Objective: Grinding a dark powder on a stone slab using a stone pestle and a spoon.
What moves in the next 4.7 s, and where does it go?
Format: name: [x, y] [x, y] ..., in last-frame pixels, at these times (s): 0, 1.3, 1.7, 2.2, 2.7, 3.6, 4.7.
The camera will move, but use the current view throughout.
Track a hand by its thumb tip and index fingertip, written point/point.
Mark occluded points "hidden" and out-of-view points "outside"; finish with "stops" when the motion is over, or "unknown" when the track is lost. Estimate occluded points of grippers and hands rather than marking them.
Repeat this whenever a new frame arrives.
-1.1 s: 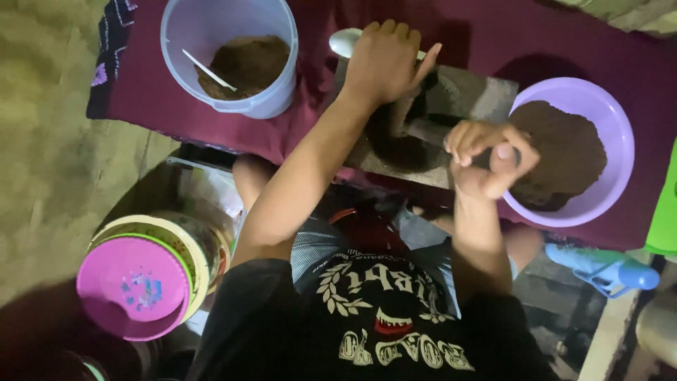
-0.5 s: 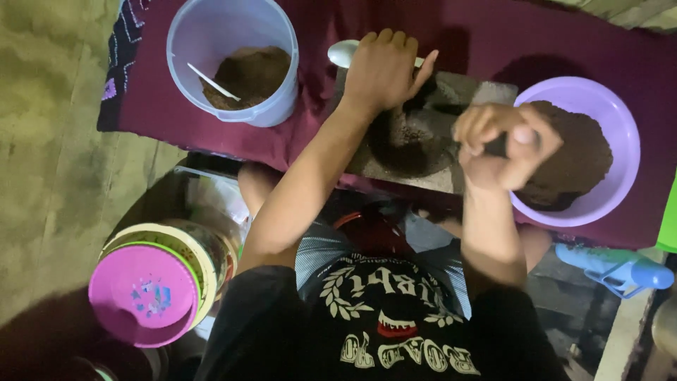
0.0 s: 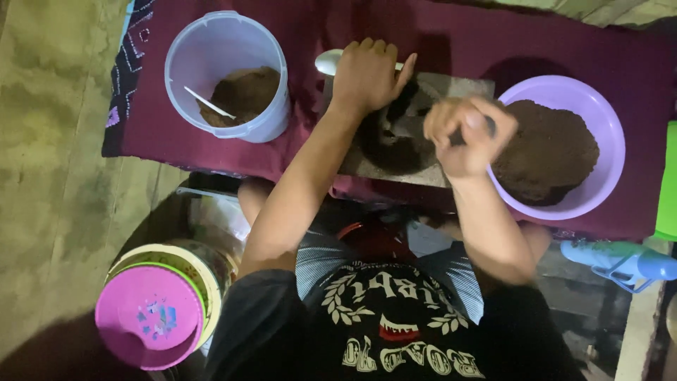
dark stone pestle: [451, 130] [440, 116] [472, 66] [463, 68] [463, 72] [453, 83] [468, 94]
metal spoon: [353, 64] [351, 59] [372, 55] [389, 72] [363, 84] [397, 105] [391, 124]
left hand: [415, 55]/[386, 64] [416, 54]/[386, 57] [422, 57]/[389, 52] [398, 65]/[389, 65] [407, 84]/[410, 73] [390, 100]/[403, 99] [393, 109]/[379, 116]
right hand: [467, 112]/[445, 132] [391, 130]/[404, 117] [446, 54]/[462, 78] [441, 55]/[459, 63] [442, 56]/[460, 75] [443, 60]/[460, 63] [462, 65]/[488, 67]

